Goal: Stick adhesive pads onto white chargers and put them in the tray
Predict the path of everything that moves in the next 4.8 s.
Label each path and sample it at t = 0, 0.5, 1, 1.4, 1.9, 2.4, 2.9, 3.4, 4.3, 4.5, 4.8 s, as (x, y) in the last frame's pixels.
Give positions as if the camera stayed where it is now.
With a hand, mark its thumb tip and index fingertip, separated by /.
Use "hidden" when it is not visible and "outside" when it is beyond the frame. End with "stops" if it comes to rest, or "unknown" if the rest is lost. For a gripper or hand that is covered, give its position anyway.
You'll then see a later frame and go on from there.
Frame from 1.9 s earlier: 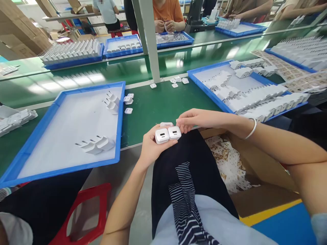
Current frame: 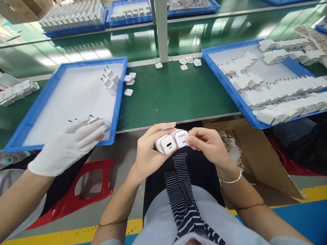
pair of white chargers: (172, 142) (171, 144) (169, 144) (167, 142) (166, 141) (167, 139) (168, 136) (174, 137) (172, 140) stops
white adhesive pad: (181, 138) (180, 141) (177, 140) (175, 139) (174, 138) (173, 139) (174, 133) (181, 135) (179, 132) stops
white adhesive pad: hidden hidden hidden hidden hidden (168, 129) (172, 126) (177, 127) (174, 142) stops
left hand: (180, 147)/(179, 131) (179, 149)/(179, 133) (179, 151)/(177, 134) (179, 152)/(175, 133) (180, 149)/(175, 132) (176, 152)/(175, 132) (175, 143)/(179, 131) (184, 147)/(180, 129) (180, 143)/(179, 131) stops
right hand: (184, 140)/(191, 148) (181, 142)/(191, 151) (177, 141)/(188, 150) (175, 140)/(186, 148) (173, 139)/(187, 146) (178, 127)/(182, 135) (176, 132)/(176, 132) (181, 131)/(179, 132) (177, 145)/(183, 154) stops

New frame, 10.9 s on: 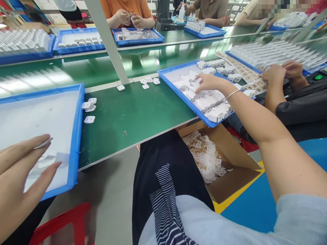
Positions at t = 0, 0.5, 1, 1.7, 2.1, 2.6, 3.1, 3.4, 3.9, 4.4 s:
pair of white chargers: hidden hidden hidden hidden (210, 78) (208, 84) (223, 73) (207, 80) (170, 110) (150, 121)
small bunch of white adhesive pads: hidden hidden (121, 140) (148, 131) hidden hidden hidden hidden hidden hidden
right hand: (195, 94)/(194, 80) (200, 86)/(204, 79) unknown

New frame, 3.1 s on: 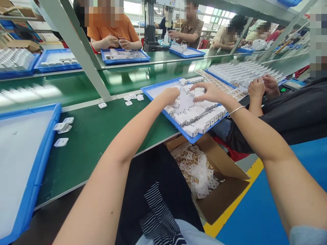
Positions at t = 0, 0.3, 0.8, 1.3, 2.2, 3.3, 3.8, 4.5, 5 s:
pair of white chargers: (199, 93) (184, 101) (150, 131) (129, 144) (115, 156) (90, 190) (96, 184) (91, 190) (96, 196)
white adhesive pad: hidden hidden hidden hidden hidden (99, 164) (108, 162) (118, 158) (104, 186)
small bunch of white adhesive pads: hidden hidden hidden hidden (108, 146) (89, 168) (92, 168) (89, 173) (95, 177)
right hand: (193, 101)/(190, 93) (179, 106)/(179, 101) (143, 126)/(144, 126) (126, 135)/(124, 139) (122, 160)/(120, 149) (109, 161)/(108, 165) (116, 157)/(115, 161) (121, 161)/(126, 166) (100, 193)/(120, 187)

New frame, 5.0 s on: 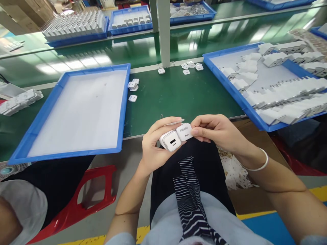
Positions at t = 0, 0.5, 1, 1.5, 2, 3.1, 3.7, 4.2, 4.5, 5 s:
pair of white chargers: (176, 137) (176, 139) (178, 142) (178, 142) (179, 142) (174, 138) (177, 133) (186, 126) (184, 123) (188, 124)
white adhesive pad: (184, 131) (185, 134) (186, 137) (186, 136) (187, 137) (182, 137) (184, 130) (194, 123) (192, 119) (195, 120)
white adhesive pad: hidden hidden hidden hidden hidden (180, 121) (189, 119) (192, 112) (208, 106) (213, 118)
small bunch of white adhesive pads: (175, 122) (177, 124) (179, 126) (179, 126) (182, 127) (174, 122) (175, 120) (187, 112) (184, 109) (188, 111)
left hand: (187, 143)/(185, 125) (189, 145)/(187, 128) (189, 147)/(188, 131) (189, 146)/(188, 131) (189, 146)/(190, 133) (185, 152)/(181, 131) (190, 141)/(183, 126) (196, 134)/(191, 119) (196, 128)/(191, 115) (199, 128)/(195, 115)
right hand: (188, 134)/(195, 138) (187, 140)/(197, 141) (186, 142)/(199, 141) (185, 140)/(199, 141) (187, 140)/(200, 140) (188, 121)/(188, 126) (191, 122)/(193, 125) (195, 113)/(195, 118) (213, 108)/(210, 118) (218, 120)/(216, 128)

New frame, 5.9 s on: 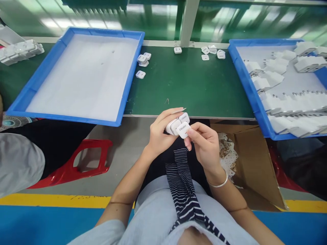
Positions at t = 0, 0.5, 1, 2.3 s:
pair of white chargers: (177, 125) (179, 126) (183, 126) (188, 130)
white adhesive pad: (184, 118) (186, 119) (190, 119) (195, 123)
white adhesive pad: (183, 129) (181, 129) (185, 129) (190, 133)
small bunch of white adhesive pads: (181, 110) (185, 111) (188, 111) (194, 116)
left hand: (183, 126)/(186, 115) (185, 127)/(188, 117) (187, 127)/(192, 117) (192, 131)/(198, 121)
right hand: (187, 129)/(187, 138) (185, 129)/(187, 139) (189, 128)/(191, 140) (192, 132)/(199, 145)

